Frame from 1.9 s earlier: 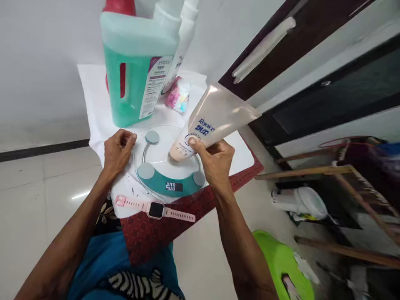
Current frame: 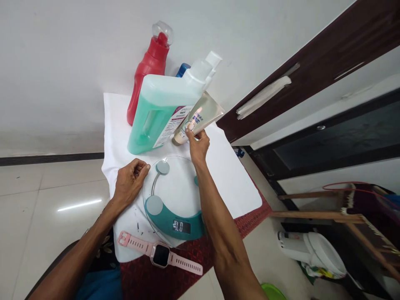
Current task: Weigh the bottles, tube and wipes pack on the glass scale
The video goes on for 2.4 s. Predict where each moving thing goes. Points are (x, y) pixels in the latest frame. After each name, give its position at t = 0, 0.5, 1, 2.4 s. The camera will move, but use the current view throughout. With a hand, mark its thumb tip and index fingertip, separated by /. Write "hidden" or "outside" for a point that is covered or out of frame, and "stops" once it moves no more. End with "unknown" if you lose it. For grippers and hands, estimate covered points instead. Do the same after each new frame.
large bottle of green liquid: (166, 110) (168, 107) (171, 105) (247, 184)
left hand: (149, 166)/(147, 170) (145, 170)/(142, 175) (136, 165)/(134, 182) (128, 157)/(127, 176)

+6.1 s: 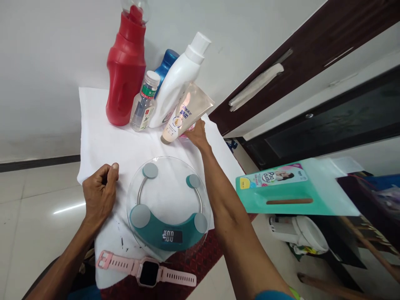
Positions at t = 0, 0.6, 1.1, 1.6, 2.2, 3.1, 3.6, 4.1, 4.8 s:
beige Rejoice conditioner tube: (187, 112) (187, 112) (187, 112) (187, 112) (187, 112) (186, 113) (226, 125) (215, 182) (214, 186)
pink wipes pack: (197, 134) (215, 148) (176, 190) (175, 186) (223, 173) (238, 176) stops
left hand: (117, 165)/(111, 186) (116, 165)/(111, 186) (123, 169)/(115, 187) (151, 159)/(145, 161) (152, 160)/(149, 162) (154, 161)/(151, 164) (152, 162)/(150, 165) stops

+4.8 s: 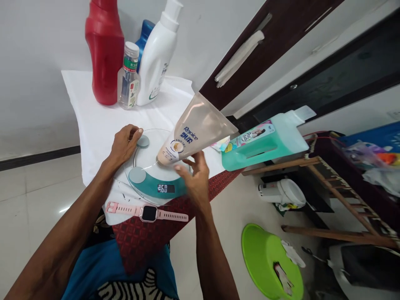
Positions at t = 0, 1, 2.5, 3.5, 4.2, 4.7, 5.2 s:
beige Rejoice conditioner tube: (193, 133) (239, 134) (251, 137) stops
white detergent bottle: (157, 56) (157, 56) (161, 59) (194, 131) (205, 130) (220, 122) (232, 105)
left hand: (141, 129)/(139, 135) (143, 129)/(139, 134) (143, 132)/(142, 135) (140, 132)/(140, 136) (183, 140)/(179, 137) (231, 178)/(207, 158) unknown
right hand: (176, 162)/(185, 147) (234, 138)/(234, 146) (164, 55)/(157, 71) (225, 132)/(211, 157) (227, 174)/(211, 179) (229, 175)/(213, 184) (214, 171)/(207, 182)

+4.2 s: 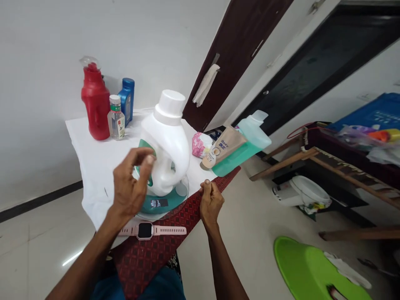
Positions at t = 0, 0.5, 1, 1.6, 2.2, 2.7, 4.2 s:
white detergent bottle: (164, 146) (175, 139) (191, 125) (201, 115) (209, 116) stops
small clear bottle with green label: (116, 118) (116, 118) (116, 118) (116, 118) (116, 118) (118, 112) (173, 157)
left hand: (148, 155)/(149, 154) (196, 178)/(177, 166) unknown

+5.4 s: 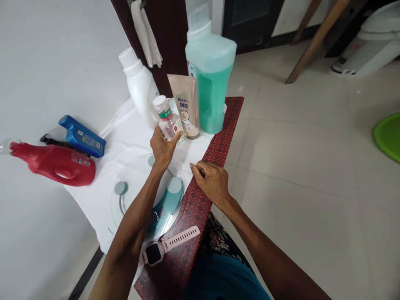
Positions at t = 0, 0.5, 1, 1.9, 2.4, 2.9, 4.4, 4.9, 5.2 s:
red detergent bottle: (56, 164) (56, 164) (57, 164) (23, 216) (97, 182) (106, 179) (125, 107) stops
left hand: (182, 131)/(167, 129) (106, 156)/(86, 155) (61, 167)/(64, 176) (1, 248)/(32, 263) (98, 203)/(104, 222) (60, 225)/(81, 218) (111, 111)/(126, 123) (73, 132)/(78, 140) (89, 140)/(81, 144)

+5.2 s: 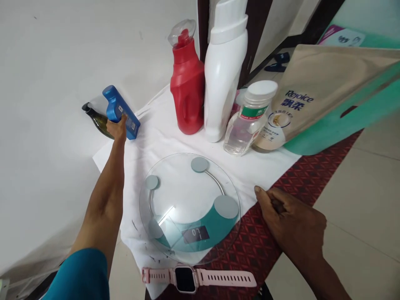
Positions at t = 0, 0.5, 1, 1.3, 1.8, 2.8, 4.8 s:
blue plastic bottle: (121, 112) (114, 133) (169, 168) (176, 172) (176, 168) (287, 126) (307, 125)
dark green pump bottle: (99, 121) (99, 121) (99, 121) (99, 121) (99, 121) (99, 121) (109, 139)
left hand: (126, 116)/(117, 119) (117, 139)/(108, 139) (173, 192)/(154, 182) (185, 204)/(159, 184) (181, 214)/(160, 193) (293, 171)/(257, 152) (120, 139)/(112, 141)
right hand: (258, 189)/(267, 210) (259, 189)/(271, 212) (259, 189)/(273, 211) (261, 189)/(272, 211) (263, 191)/(277, 215) (277, 188)/(274, 193) (259, 189)/(265, 194)

